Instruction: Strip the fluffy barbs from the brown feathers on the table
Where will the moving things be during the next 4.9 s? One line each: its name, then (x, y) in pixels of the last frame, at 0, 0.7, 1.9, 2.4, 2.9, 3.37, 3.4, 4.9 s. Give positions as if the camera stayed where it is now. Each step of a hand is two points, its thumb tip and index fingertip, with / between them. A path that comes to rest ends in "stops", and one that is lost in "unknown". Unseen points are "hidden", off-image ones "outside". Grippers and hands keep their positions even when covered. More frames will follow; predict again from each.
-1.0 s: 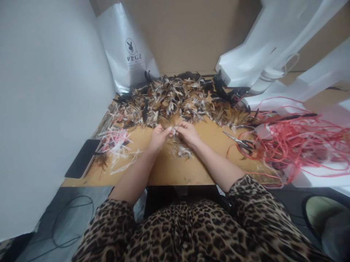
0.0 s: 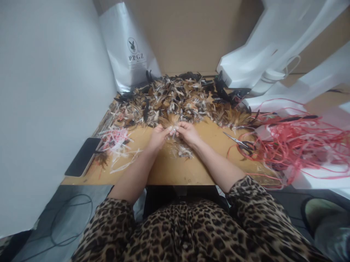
bunch of brown feathers: (173, 122) (172, 123) (171, 122) (173, 121) (219, 113) (226, 117) (226, 117) hidden
left hand: (173, 128)/(171, 127) (172, 128)/(169, 128) (173, 128)/(171, 129) (174, 129)/(172, 128) (173, 129)/(173, 127) (174, 130)/(174, 128) (174, 130)/(174, 128) (163, 123)/(164, 123)
right hand: (173, 127)/(176, 129) (172, 131)/(174, 132) (173, 129)/(175, 130) (176, 127)/(178, 128) (219, 117)/(218, 119) (227, 119)/(224, 123) (227, 119)/(224, 123) (179, 130)/(179, 130)

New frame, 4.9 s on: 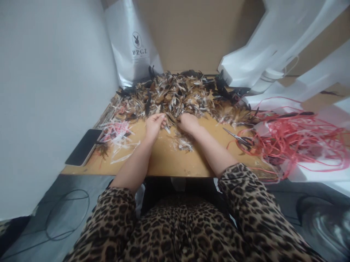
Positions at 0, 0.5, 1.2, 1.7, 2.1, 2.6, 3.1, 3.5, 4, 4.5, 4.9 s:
left hand: (165, 115)/(165, 115) (168, 117)/(168, 117) (173, 120)/(171, 121) (174, 121)/(172, 120) (174, 122)/(172, 120) (177, 124)/(171, 119) (176, 124)/(174, 124) (173, 121)/(172, 122) (173, 121)/(172, 122) (174, 121)/(174, 123) (175, 122)/(173, 124)
right hand: (180, 124)/(180, 124) (179, 120)/(179, 122) (171, 122)/(175, 123) (172, 121)/(176, 122) (172, 119)/(176, 122) (172, 120)/(175, 122) (172, 119)/(175, 123) (171, 119)/(172, 119) (170, 124)/(170, 121) (172, 119)/(175, 120) (171, 119)/(174, 121)

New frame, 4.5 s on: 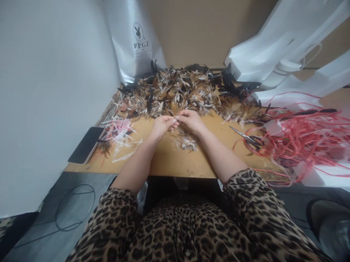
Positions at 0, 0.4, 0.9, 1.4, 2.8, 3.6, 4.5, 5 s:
bunch of brown feathers: (174, 111) (175, 110) (176, 109) (177, 110) (158, 104) (175, 110) (173, 112) (172, 112)
left hand: (178, 119)/(177, 121) (178, 120)/(177, 122) (178, 119)/(178, 121) (179, 121)/(177, 121) (164, 110)/(163, 113) (179, 115)/(178, 117) (178, 119)/(178, 121) (175, 119)/(175, 120)
right hand: (175, 117)/(178, 118) (175, 116)/(178, 118) (175, 115)/(179, 118) (174, 117)/(179, 120) (175, 126)/(175, 126) (179, 115)/(184, 117) (176, 117)/(180, 119) (175, 117)/(182, 119)

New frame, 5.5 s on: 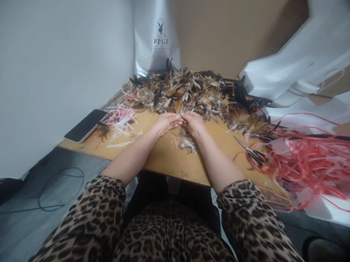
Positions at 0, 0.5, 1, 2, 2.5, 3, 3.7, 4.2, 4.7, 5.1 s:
bunch of brown feathers: (179, 108) (179, 107) (178, 107) (155, 96) (168, 99) (174, 101) (174, 99) (176, 103) (177, 105) (177, 106)
left hand: (180, 117)/(181, 118) (181, 118)/(181, 118) (182, 118)/(181, 119) (161, 103)/(160, 104) (170, 109)/(169, 109) (174, 111)/(172, 112) (176, 109)/(173, 111) (177, 112)/(176, 114) (179, 114)/(178, 116) (180, 115)/(179, 116)
right hand: (180, 113)/(185, 118) (179, 113)/(183, 117) (178, 113)/(183, 116) (163, 124)/(163, 127) (187, 109)/(190, 110) (186, 112)/(186, 110) (180, 123)/(180, 125) (182, 114)/(186, 115) (180, 114)/(183, 115) (180, 114)/(182, 116)

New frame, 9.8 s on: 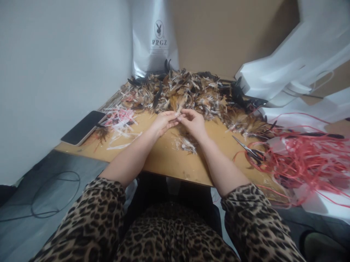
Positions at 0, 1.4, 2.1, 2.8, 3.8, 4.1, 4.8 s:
bunch of brown feathers: (178, 104) (183, 107) (160, 92) (163, 96) (178, 106) stops
left hand: (180, 114)/(180, 115) (183, 120)/(184, 121) (165, 100)/(165, 104) (167, 104)/(167, 107) (177, 116)/(178, 115) (177, 115)/(178, 115) (181, 117)/(180, 119)
right hand: (178, 118)/(180, 112) (180, 115)/(186, 121) (184, 114)/(184, 114) (170, 120)/(173, 123) (183, 110)/(184, 112) (181, 112)/(184, 115) (180, 113)/(181, 116)

